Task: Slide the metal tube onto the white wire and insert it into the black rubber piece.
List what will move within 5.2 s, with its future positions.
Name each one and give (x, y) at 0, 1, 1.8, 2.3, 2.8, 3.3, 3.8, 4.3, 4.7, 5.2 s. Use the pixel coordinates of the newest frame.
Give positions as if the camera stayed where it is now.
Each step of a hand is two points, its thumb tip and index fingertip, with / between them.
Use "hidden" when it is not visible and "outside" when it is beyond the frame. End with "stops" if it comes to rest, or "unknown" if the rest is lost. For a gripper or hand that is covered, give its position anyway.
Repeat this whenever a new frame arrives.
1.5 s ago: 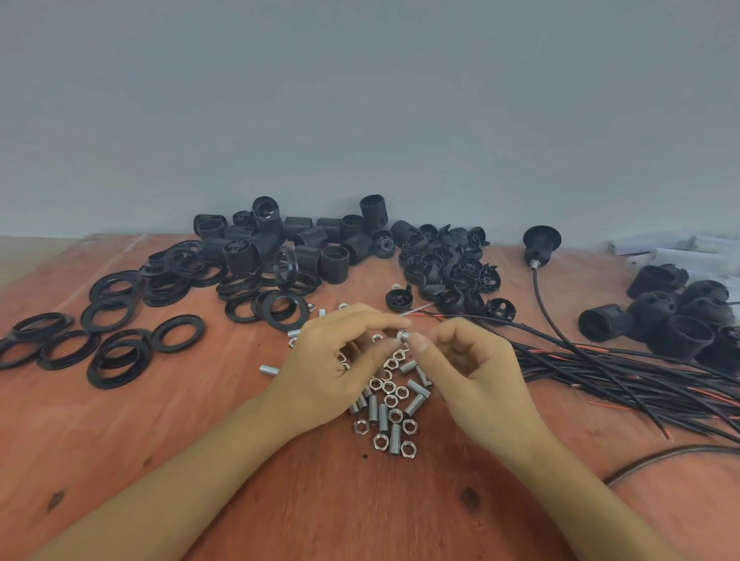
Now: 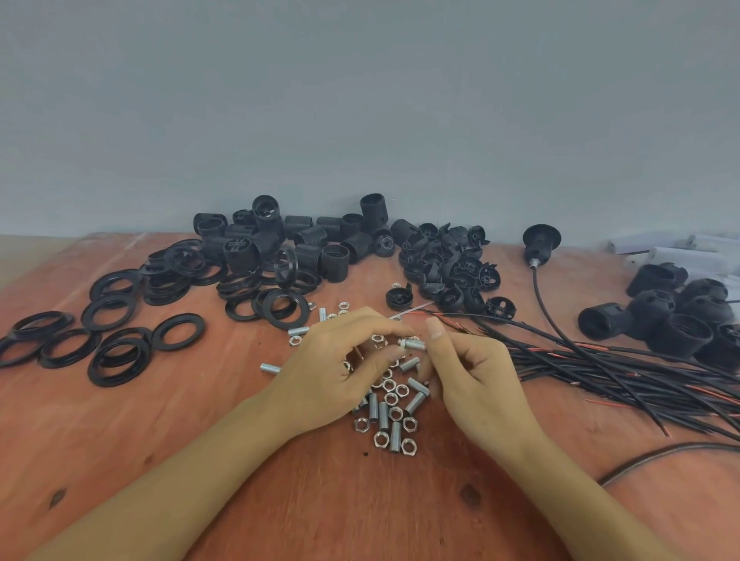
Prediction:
threaded metal tube: (412, 345) (410, 346) (389, 326) (367, 299) (386, 312) (392, 319) (389, 323) (387, 317) (386, 316) hidden
silver hex nut: (416, 345) (405, 345) (392, 329) (390, 320) (388, 312) (397, 318) (393, 322) (390, 317) (388, 316) (399, 332)
black domed socket cap: (399, 298) (399, 298) (399, 298) (399, 295) (420, 309) (421, 316) (409, 324) (406, 317) (403, 316) (412, 337)
left hand: (398, 340)/(411, 322) (399, 344)/(413, 326) (386, 321)/(401, 310) (368, 301)/(383, 291) (382, 321)/(389, 310) (385, 322)/(397, 313) (383, 325)/(388, 323) (382, 323)/(387, 314) (380, 322)/(385, 313) (395, 330)/(397, 320)
right hand: (423, 325)/(414, 373) (419, 329)/(409, 365) (425, 312)/(414, 320) (396, 300)/(402, 290) (420, 312)/(431, 292) (429, 327)/(430, 294) (413, 342)/(418, 290) (457, 291)/(413, 356) (430, 306)/(413, 328) (429, 310)/(429, 370)

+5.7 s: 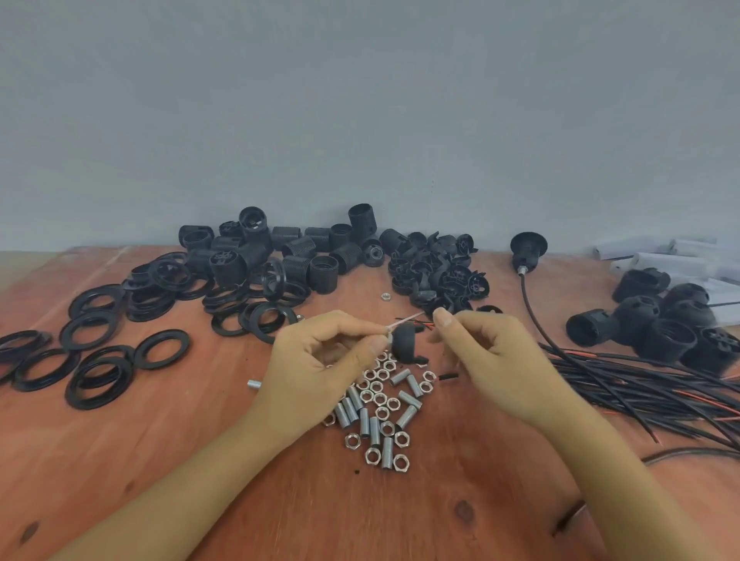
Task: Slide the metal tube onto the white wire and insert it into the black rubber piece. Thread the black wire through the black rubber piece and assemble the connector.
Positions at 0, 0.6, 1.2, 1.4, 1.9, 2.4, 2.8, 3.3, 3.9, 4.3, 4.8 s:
threaded metal tube: hidden hidden hidden hidden hidden (393, 367) (390, 361) (388, 354) (351, 336) (377, 334) (384, 343)
silver hex nut: hidden hidden hidden hidden hidden (396, 367) (393, 361) (390, 354) (355, 336) (369, 339) (390, 342)
black domed socket cap: (405, 342) (357, 300) (385, 327) (387, 333) (391, 346) (409, 367) (405, 375) (404, 352) (368, 336) (393, 335) (403, 341)
black two-core cable: (671, 453) (676, 452) (671, 453) (672, 452) (669, 453) (669, 455) (675, 464) (673, 463) (441, 327) (431, 334) (439, 343)
left hand: (385, 340)/(389, 330) (337, 304)/(355, 298) (365, 327)/(378, 316) (367, 330)/(380, 318) (376, 335)/(383, 330) (395, 369)/(401, 353) (390, 373)/(398, 362) (385, 354)/(391, 341) (350, 337)/(350, 319) (372, 333)/(377, 310) (383, 349)/(388, 325)
right hand: (434, 313)/(431, 356) (453, 353)/(450, 354) (434, 339)/(417, 331) (427, 346)/(414, 341) (418, 352)/(409, 345) (429, 347)/(422, 339) (441, 335)/(427, 315) (459, 314)/(437, 316) (486, 298)/(499, 348) (463, 310)/(469, 351) (459, 315)/(446, 310)

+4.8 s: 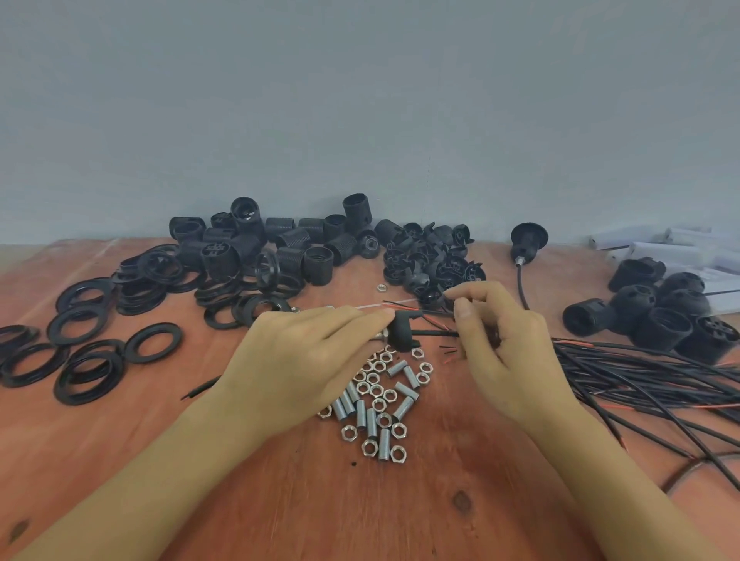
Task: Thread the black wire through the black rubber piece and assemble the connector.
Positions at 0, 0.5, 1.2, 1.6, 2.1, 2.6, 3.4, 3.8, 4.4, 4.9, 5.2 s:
threaded metal tube: (380, 334) (378, 352) hidden hidden hidden hidden hidden hidden hidden hidden hidden
silver hex nut: (386, 333) (385, 351) hidden hidden hidden hidden hidden hidden hidden hidden hidden
black domed socket cap: (400, 332) (401, 347) (377, 347) (348, 348) (336, 348) (327, 346) (285, 317) (280, 311) (329, 354) stops
black two-core cable: (436, 333) (436, 339) (398, 336) (393, 324) (384, 320) (373, 325) (315, 285) (308, 285) (363, 324) stops
black threaded socket body: (318, 265) (318, 265) (318, 265) (318, 265) (318, 265) (318, 265) (316, 261) (397, 278) (407, 326) stops
left hand: (379, 340)/(384, 316) (380, 358)/(396, 321) (363, 367)/(396, 321) (390, 339)/(406, 315) (382, 335)/(381, 343) (379, 334)/(379, 342) (324, 288)/(332, 289) (327, 283)/(330, 291) (378, 319)/(384, 308) (375, 321)/(377, 311) (373, 323)/(374, 313)
right hand: (456, 305)/(443, 300) (452, 309)/(439, 302) (413, 329)/(409, 317) (403, 336)/(397, 306) (404, 347)/(394, 306) (406, 350)/(397, 303) (323, 284)/(325, 260) (405, 258)/(402, 261) (413, 303)/(380, 311) (412, 307)/(384, 300) (414, 312)/(383, 301)

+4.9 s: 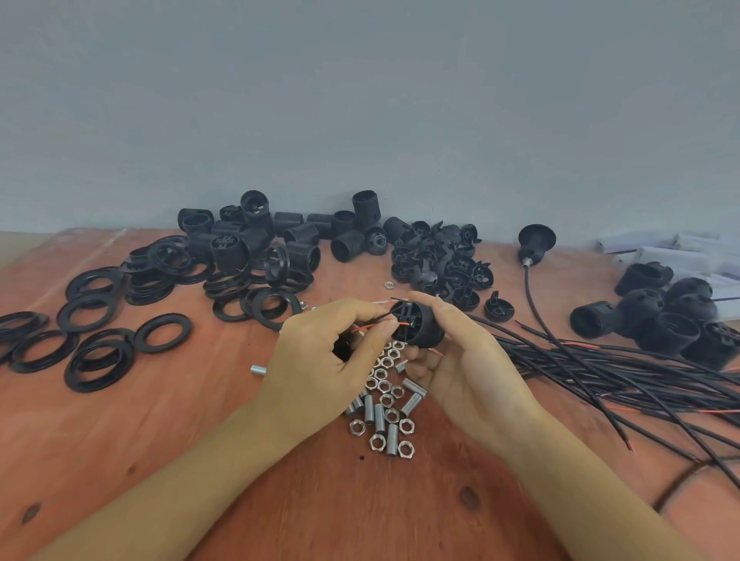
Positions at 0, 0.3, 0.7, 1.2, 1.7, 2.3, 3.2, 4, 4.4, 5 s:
black domed socket cap: (343, 346) (344, 345) (343, 345) (343, 344) (341, 344) (339, 343) (333, 347) (331, 335) (325, 328) (325, 335)
black two-core cable: (373, 323) (374, 321) (371, 317) (369, 319) (368, 319) (367, 319) (362, 329) (375, 303) (364, 304) (356, 316)
left hand: (388, 316)/(388, 306) (384, 318)/(386, 309) (381, 316)/(385, 314) (380, 317)/(383, 317) (388, 320)/(384, 316) (384, 320)/(384, 314) (379, 325)/(383, 320) (380, 311)/(381, 312) (382, 309)/(384, 311) (373, 315)/(377, 320)
right hand: (423, 304)/(395, 296) (425, 309)/(395, 297) (425, 303)/(402, 294) (423, 303)/(403, 295) (425, 307)/(402, 296) (418, 309)/(404, 309) (416, 315)/(414, 295) (415, 308)/(413, 290) (418, 320)/(415, 294) (410, 322)/(416, 292)

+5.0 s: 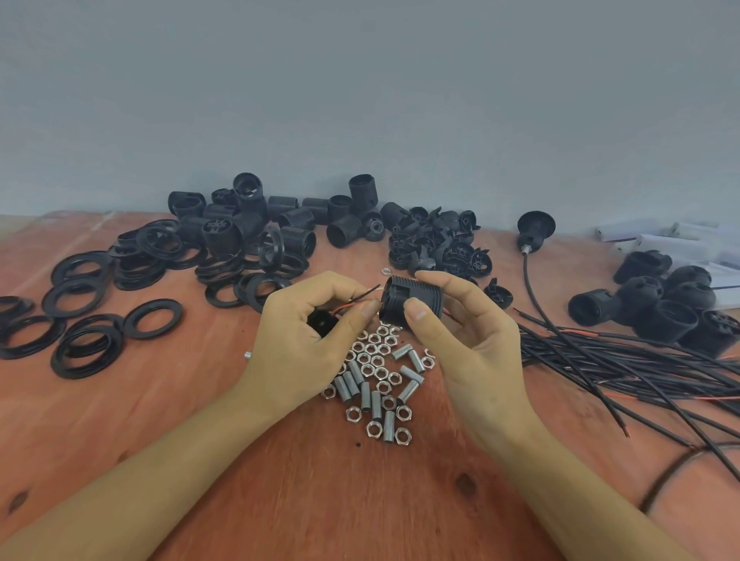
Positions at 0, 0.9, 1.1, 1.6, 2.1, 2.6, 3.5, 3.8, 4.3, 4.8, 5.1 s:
black domed socket cap: (321, 320) (318, 315) (321, 322) (358, 345) (349, 339) (342, 335) (335, 333) stops
black two-core cable: (354, 301) (350, 299) (352, 306) (392, 321) (400, 328) (395, 326) (382, 315) hidden hidden hidden hidden
black threaded socket body: (410, 302) (408, 299) (409, 304) (420, 316) (425, 315) (422, 313) (413, 313) stops
left hand: (371, 300)/(375, 306) (370, 296)/(373, 298) (370, 301)/(372, 305) (383, 300)/(385, 291) (391, 316)/(400, 316) (387, 311)/(392, 310) (371, 309)/(374, 312) stops
right hand: (409, 307)/(416, 276) (407, 313)/(410, 273) (405, 315)/(410, 277) (432, 315)/(406, 279) (437, 312)/(416, 275) (429, 311)/(413, 274) (410, 311)/(416, 264) (415, 305)/(414, 268) (412, 308)/(409, 280) stops

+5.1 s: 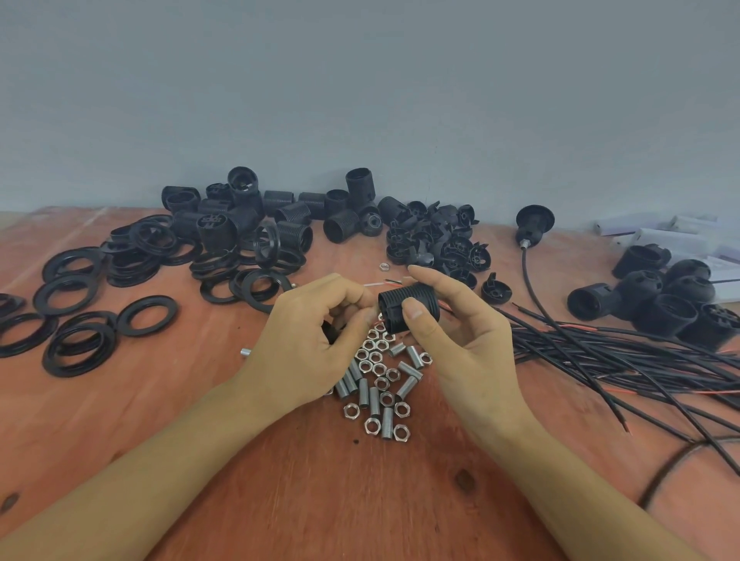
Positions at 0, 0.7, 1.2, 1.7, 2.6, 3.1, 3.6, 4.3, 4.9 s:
threaded metal tube: hidden hidden (350, 372) (374, 357) (418, 327) (426, 337) hidden hidden hidden
silver hex nut: hidden hidden (351, 364) (372, 350) (412, 324) (420, 335) hidden hidden hidden
black domed socket cap: (330, 332) (344, 341) (355, 348) (353, 292) (394, 314) (402, 324) (418, 332) (451, 322) (449, 326)
black two-core cable: hidden (66, 488) (296, 470) (346, 486) (534, 508) (388, 317) (390, 317) (414, 292) (420, 291)
black threaded socket body: (408, 308) (413, 298) (377, 282) (323, 243) (331, 311) (329, 313) (327, 311) (341, 293) (357, 301)
left hand: (369, 307)/(372, 310) (370, 285)/(377, 281) (372, 274)/(405, 300) (319, 227)/(365, 251) (373, 296)/(378, 291) (366, 292)/(368, 301) (371, 294)/(368, 305) (335, 250)/(377, 274) (342, 265)/(374, 274)
right hand: (410, 306)/(406, 272) (415, 293)/(428, 258) (385, 270)/(398, 222) (340, 310)/(351, 272) (364, 330)/(369, 297) (382, 338)/(377, 322) (407, 331)/(362, 303) (388, 296)/(385, 309) (392, 291)/(387, 310)

